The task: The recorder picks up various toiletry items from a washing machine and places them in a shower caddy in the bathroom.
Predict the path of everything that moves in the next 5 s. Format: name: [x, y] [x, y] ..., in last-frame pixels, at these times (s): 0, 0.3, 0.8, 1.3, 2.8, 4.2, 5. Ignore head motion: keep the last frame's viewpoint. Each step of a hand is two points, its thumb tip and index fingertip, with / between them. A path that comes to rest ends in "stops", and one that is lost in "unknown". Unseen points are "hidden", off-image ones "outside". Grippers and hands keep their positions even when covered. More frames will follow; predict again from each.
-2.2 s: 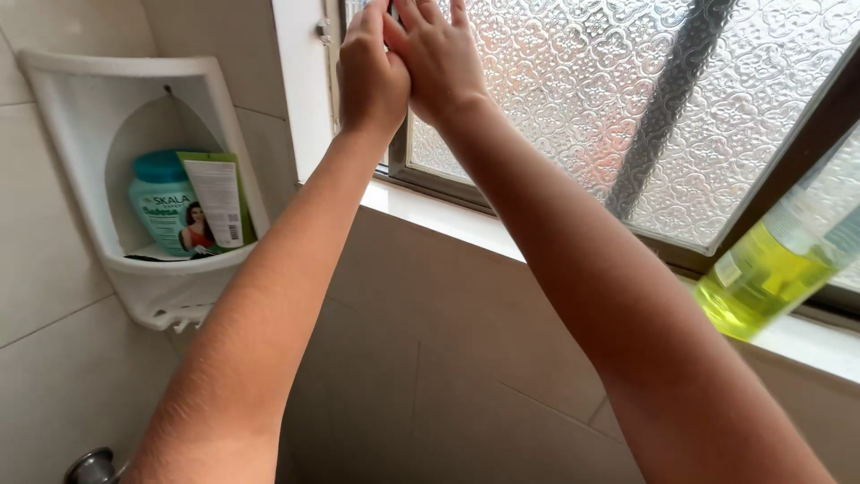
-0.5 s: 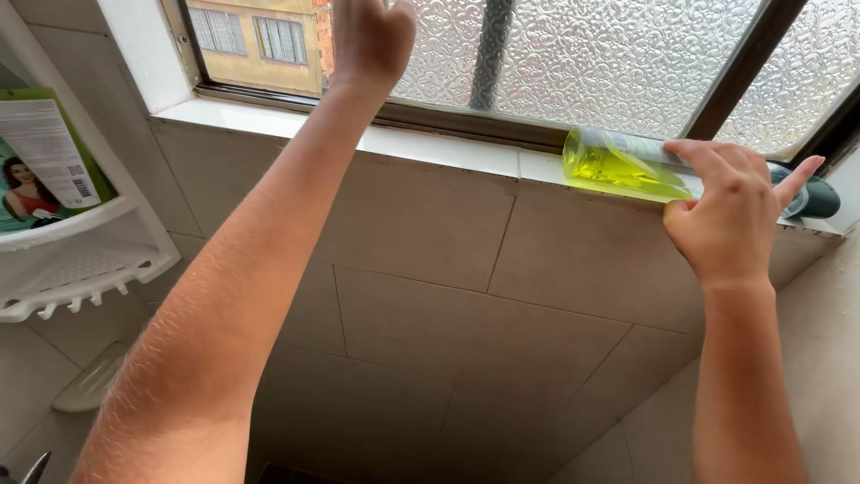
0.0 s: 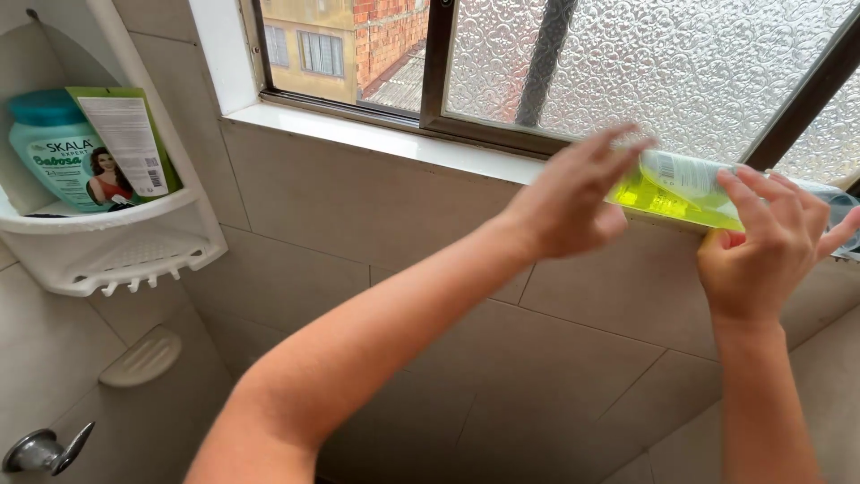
shampoo bottle with yellow-green liquid: [726, 196] [745, 203] [754, 90] [495, 103] [443, 138] [204, 86] [406, 107]
left hand: [615, 210]/[655, 135] [661, 218]/[665, 154] [607, 178]/[589, 135] [464, 168]/[451, 141] [428, 184]/[415, 159] [205, 255]/[183, 223] [371, 251]/[378, 220]
right hand: [745, 243]/[720, 205] [742, 235]/[720, 196] [647, 221]/[705, 172] [699, 203]/[740, 219] [539, 183]/[586, 204] [229, 205]/[208, 173] [700, 188]/[757, 224]

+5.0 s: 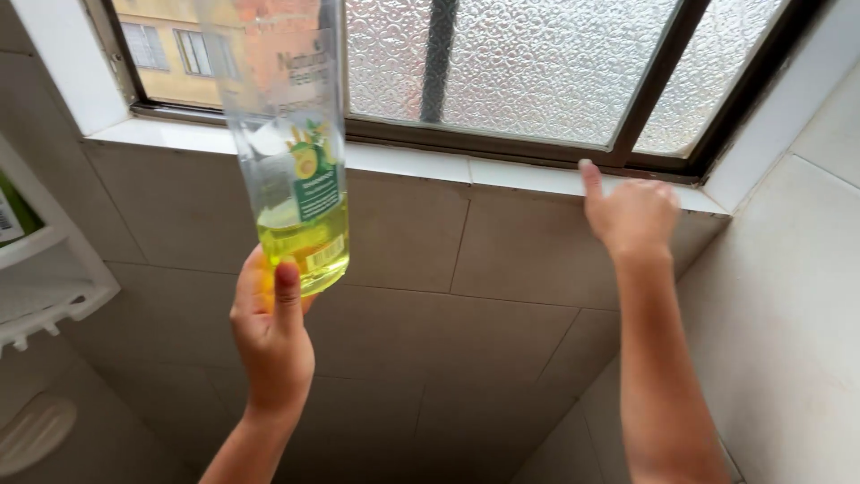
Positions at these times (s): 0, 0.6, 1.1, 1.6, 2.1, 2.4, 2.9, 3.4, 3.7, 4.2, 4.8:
shampoo bottle with yellow-green liquid: [289, 121] outside outside [4, 169] [406, 117] [490, 95] [495, 180] [495, 180] [495, 180] hidden hidden
left hand: [282, 269]/[287, 235] outside/[48, 312] [26, 355]/[79, 299] [75, 348]/[118, 294] [400, 188]/[375, 161] [481, 154]/[451, 147] [496, 203]/[442, 158] [485, 412]/[455, 357] outside/[503, 459] outside unknown
right hand: [582, 166]/[630, 192] [101, 205]/[82, 151] [294, 218]/[269, 152] [118, 205]/[97, 170] [437, 183]/[449, 104] [476, 130]/[499, 74] [514, 150]/[520, 128] [516, 388]/[533, 335] outside/[557, 436] outside unknown

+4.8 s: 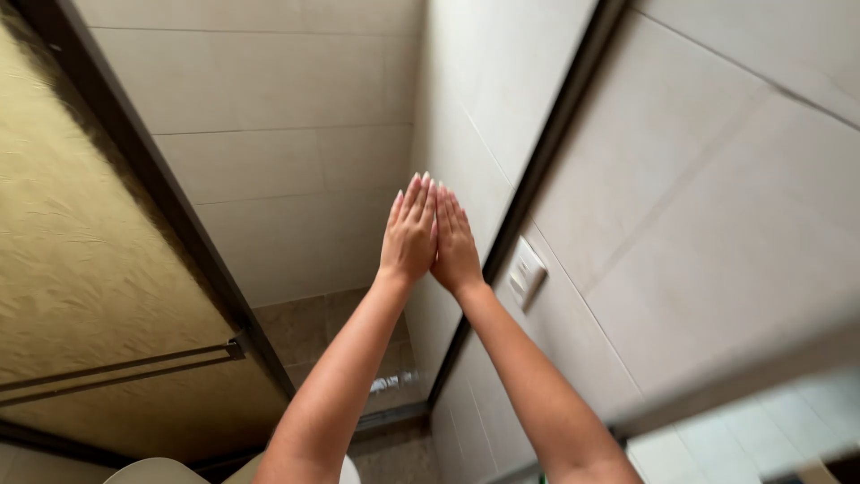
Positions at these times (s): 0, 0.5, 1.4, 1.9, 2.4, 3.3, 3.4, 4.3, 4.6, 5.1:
left hand: [435, 220]/[431, 185] [491, 288]/[498, 251] outside outside outside [859, 384]/outside [856, 370]/outside outside outside outside
right hand: [434, 226]/[441, 191] [491, 295]/[504, 260] outside outside outside outside outside outside outside outside

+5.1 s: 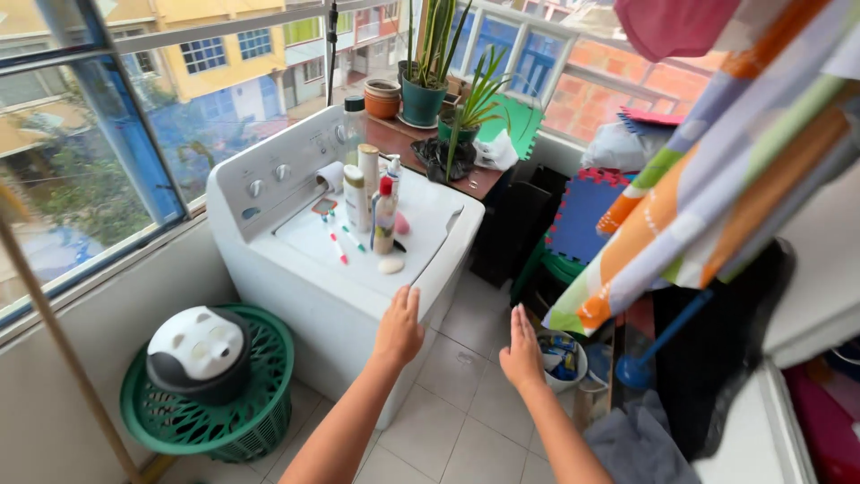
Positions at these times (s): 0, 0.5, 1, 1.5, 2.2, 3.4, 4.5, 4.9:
clear dark-capped bottle with pale liquid: [355, 126] [355, 126] [355, 126] [342, 122] [345, 76] hidden hidden hidden
left hand: [412, 322]/[411, 284] [446, 232]/[447, 207] [438, 137]/[434, 120] [357, 107]/[321, 97] [385, 46]/[363, 14] unknown
right hand: [509, 346]/[514, 304] [476, 241]/[476, 208] [422, 168]/[421, 151] [378, 151]/[373, 127] [318, 81]/[300, 73] unknown

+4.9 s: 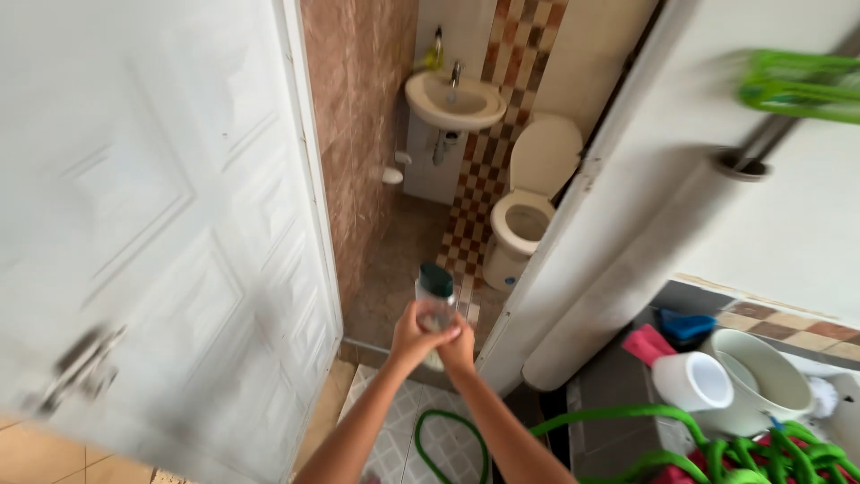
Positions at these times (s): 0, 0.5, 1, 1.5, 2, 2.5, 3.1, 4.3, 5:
clear dark-capped bottle with pale liquid: [433, 304] [443, 182] [493, 82] [561, 37] [626, 35] [706, 42] [808, 41] outside outside
left hand: [455, 331]/[436, 307] [457, 196]/[445, 183] [504, 101]/[491, 90] [564, 65]/[560, 56] [622, 75]/[630, 67] [697, 94]/[713, 84] [804, 88]/[806, 74] outside outside
right hand: [430, 322]/[436, 308] [438, 205]/[445, 197] [487, 106]/[491, 99] [550, 71]/[558, 70] [612, 82]/[624, 81] [689, 99]/[705, 97] [761, 120]/[794, 117] outside outside

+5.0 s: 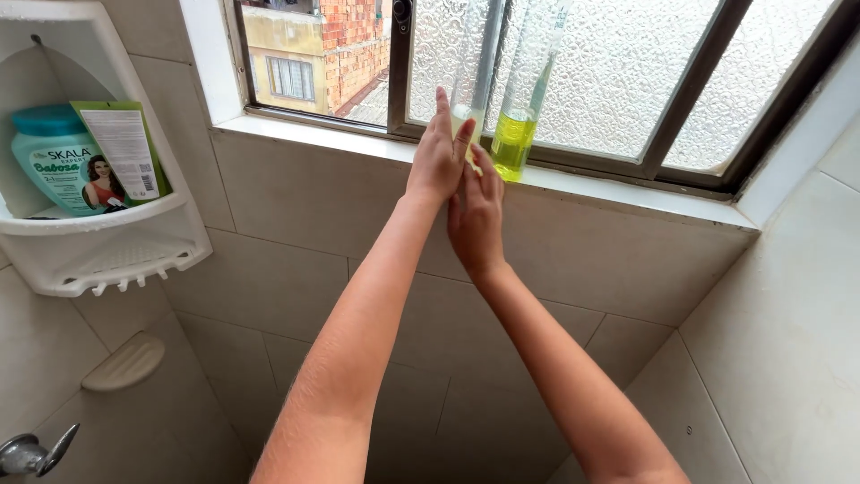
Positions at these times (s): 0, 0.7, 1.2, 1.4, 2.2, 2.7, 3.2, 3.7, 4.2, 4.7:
clear dark-capped bottle with pale liquid: [470, 83] [430, 201] [430, 201] [430, 201] hidden hidden hidden hidden hidden hidden
left hand: [473, 120]/[437, 85] [425, 314]/[411, 267] outside outside outside unknown
right hand: [454, 188]/[467, 153] [424, 365]/[423, 311] outside outside outside unknown

